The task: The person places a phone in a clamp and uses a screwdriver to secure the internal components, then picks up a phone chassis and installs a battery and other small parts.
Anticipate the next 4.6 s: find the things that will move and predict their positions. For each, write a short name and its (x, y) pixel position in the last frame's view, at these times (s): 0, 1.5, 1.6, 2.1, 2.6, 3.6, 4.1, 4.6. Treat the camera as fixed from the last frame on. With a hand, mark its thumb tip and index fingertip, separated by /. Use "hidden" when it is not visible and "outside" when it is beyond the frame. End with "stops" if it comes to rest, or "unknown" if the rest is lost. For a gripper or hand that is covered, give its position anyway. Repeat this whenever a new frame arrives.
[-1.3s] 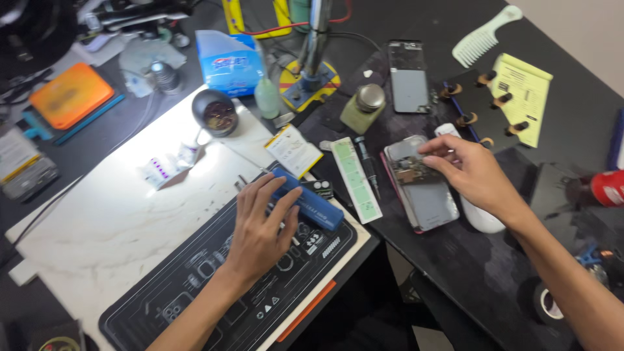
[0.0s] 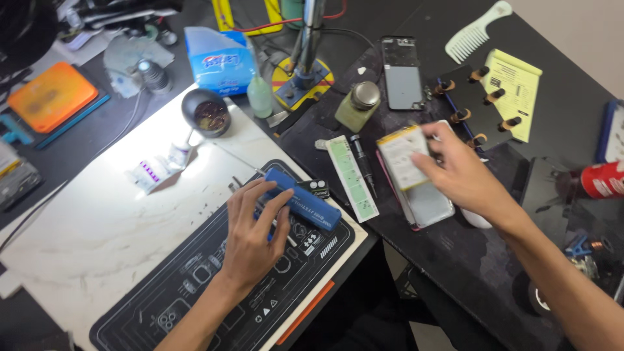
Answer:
blue electric rotary tool: (303, 200) (317, 225) (324, 229) (323, 244) (342, 249) (345, 206) (402, 209) (368, 234)
white phone battery with yellow edges: (406, 158) (419, 170) stops
white computer mouse: (478, 212) (478, 212) (478, 212) (478, 212) (478, 212) (478, 212) (478, 212) (484, 200)
left hand: (287, 212)/(288, 194) (244, 209)/(245, 205) (238, 224)/(238, 218) (229, 281)/(219, 275) (247, 310)/(236, 309) (200, 210)/(201, 201) (240, 214)/(247, 202) (386, 210)/(383, 204)
right hand: (414, 158)/(416, 138) (318, 249)/(285, 198) (328, 254)/(289, 205) (332, 269)/(291, 232) (360, 269)/(315, 234) (331, 232)/(323, 190) (386, 202)/(383, 170) (454, 214)/(475, 174)

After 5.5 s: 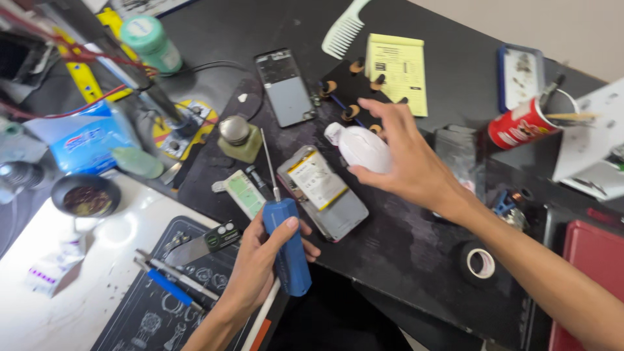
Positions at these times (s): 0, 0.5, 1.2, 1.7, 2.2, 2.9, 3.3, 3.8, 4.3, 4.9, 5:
blue electric rotary tool: (288, 247) (277, 252) (284, 243) (305, 243) (372, 248) (364, 241) (367, 242) (366, 241) (367, 237) (403, 225) (415, 220)
white phone battery with yellow edges: (317, 179) (317, 179) (318, 173) (342, 182) (414, 194) (417, 196) (417, 196) (417, 196) (417, 196) (446, 191) (455, 188)
gray phone chassis with pink rim: (323, 193) (323, 193) (317, 182) (339, 189) (411, 201) (414, 209) (414, 209) (414, 209) (414, 209) (444, 204) (454, 201)
white computer mouse: (365, 150) (232, 87) (243, 92) stops
black smartphone: (459, 161) (459, 161) (459, 161) (459, 161) (459, 161) (463, 152) (471, 147) (467, 93) stops
roll of black tape: (478, 263) (478, 263) (478, 263) (478, 263) (478, 263) (478, 263) (478, 263) (478, 263) (478, 263) (546, 169) (537, 171)
left hand: (292, 220)/(296, 214) (282, 222)/(286, 217) (280, 211)/(292, 199) (302, 210)/(310, 194) (382, 228)/(381, 202) (375, 219)/(377, 200) (380, 220)/(382, 200) (378, 218)/(381, 200) (380, 214)/(382, 196) (419, 202)/(420, 187) (434, 198)/(435, 188)
right hand: (356, 173)/(367, 102) (214, 96)/(219, 33) (312, 222)/(331, 157) (337, 226)/(362, 175) (394, 231)/(441, 183) (446, 180)/(486, 143) (447, 174)/(484, 134) (444, 101)/(473, 68) (463, 272)/(468, 219) (521, 186)/(557, 149) (509, 204)/(531, 167)

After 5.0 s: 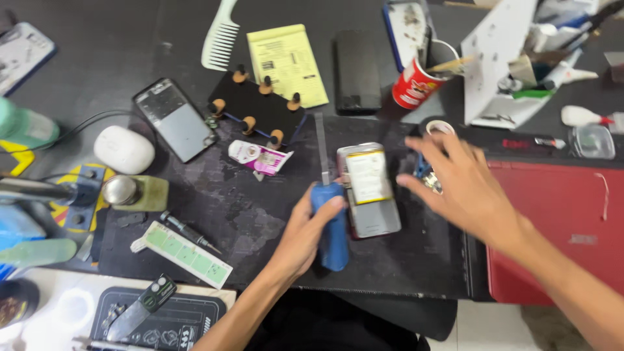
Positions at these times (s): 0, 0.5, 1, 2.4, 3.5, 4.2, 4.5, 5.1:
blue electric rotary tool: (331, 226) (316, 225) (243, 262) (214, 266) outside outside outside outside
white phone battery with yellow edges: (368, 176) (393, 170) stops
gray phone chassis with pink rim: (369, 190) (390, 187) stops
blue phone fitted with brass clamps: (256, 107) (256, 107) (245, 112) (326, 151) stops
flat pry blade with black handle: (140, 308) (140, 308) (140, 308) (140, 308) (121, 342) (204, 225) (220, 224) (220, 224)
left hand: (338, 200)/(343, 186) (324, 200)/(326, 193) (244, 229)/(247, 229) (209, 231)/(218, 225) outside outside outside (60, 350)/(80, 334)
right hand: (406, 183)/(413, 142) (348, 137)/(347, 105) (247, 153)/(228, 92) (273, 201)/(274, 175) (93, 350)/outside (202, 255)/(199, 228) (150, 319)/(127, 309) (125, 341)/(107, 336)

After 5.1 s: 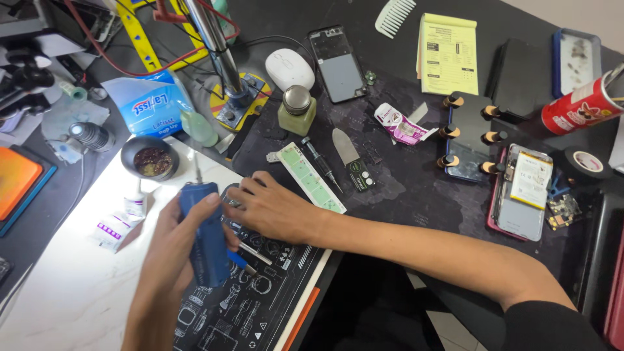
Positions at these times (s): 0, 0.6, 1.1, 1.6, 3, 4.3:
blue electric rotary tool: (205, 234) (220, 231) (246, 218) (290, 237) (284, 242) (284, 228)
small metal phone bracket: (232, 200) hidden hidden (451, 222) (514, 227) (514, 227)
yellowish bottle with metal cap: (297, 110) (297, 110) (297, 110) (297, 110) (389, 46) (402, 44)
left hand: (211, 199)/(217, 197) (222, 194)/(232, 203) (253, 180)/(256, 182) (306, 211)/(301, 210) (290, 216)/(297, 206) (292, 193)/(294, 200)
right hand: (242, 221)/(229, 210) (307, 226)/(301, 209) (302, 234)/(295, 220) (457, 236)/(453, 217) (388, 61)/(408, 9) (373, 170)/(382, 156)

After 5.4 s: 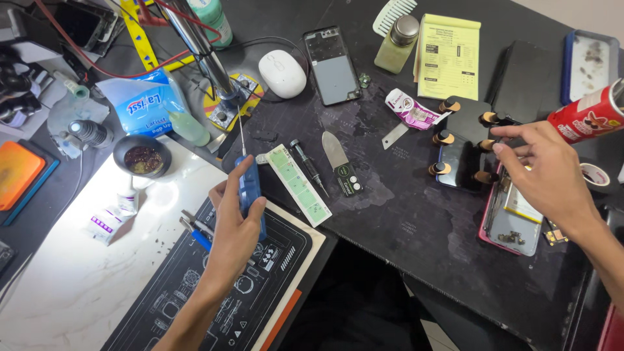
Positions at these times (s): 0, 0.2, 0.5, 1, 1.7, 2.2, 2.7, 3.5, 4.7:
blue phone fitted with brass clamps: (463, 143) (463, 143) (463, 143) (466, 149) (486, 149) (486, 215) (446, 174) (459, 200) (456, 191)
left hand: (262, 196)/(250, 157) (274, 200)/(256, 162) (343, 188)/(335, 188) (446, 139)/(435, 132) (473, 156)/(459, 110) (455, 214)/(477, 197) (416, 173)/(419, 167) (442, 212)/(459, 159) (430, 202)/(460, 171)
right hand: (497, 148)/(495, 132) (501, 148)/(497, 131) (505, 155)/(501, 135) (513, 139)/(514, 115) (520, 156)/(551, 117) (554, 241)/(562, 217) (513, 231)/(530, 197) (472, 218)/(474, 194) (480, 197)/(513, 167)

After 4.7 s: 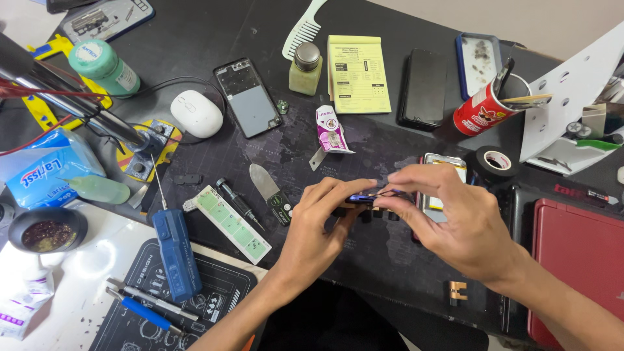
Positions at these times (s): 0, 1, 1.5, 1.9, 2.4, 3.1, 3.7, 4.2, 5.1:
blue phone fitted with brass clamps: (373, 200) (372, 190) (379, 183) (381, 182) (382, 189) (370, 203) stops
small brass clamp with black knob: (457, 292) (457, 292) (457, 292) (468, 292) (437, 278) (426, 171) (401, 175) (397, 175) (402, 180)
left hand: (355, 214)/(371, 182) (354, 203)/(365, 174) (368, 191)/(365, 162) (366, 194)/(363, 173) (374, 198)/(364, 159) (380, 198)/(380, 187) (388, 207)/(384, 156) (382, 203)/(383, 166) (382, 206)/(381, 162)
right hand: (387, 205)/(406, 174) (369, 220)/(365, 193) (473, 252)/(461, 219) (482, 333)/(463, 304) (448, 291)/(434, 275) (438, 181)/(444, 173) (412, 185)/(411, 180) (400, 203)/(430, 168) (401, 194)/(409, 177)

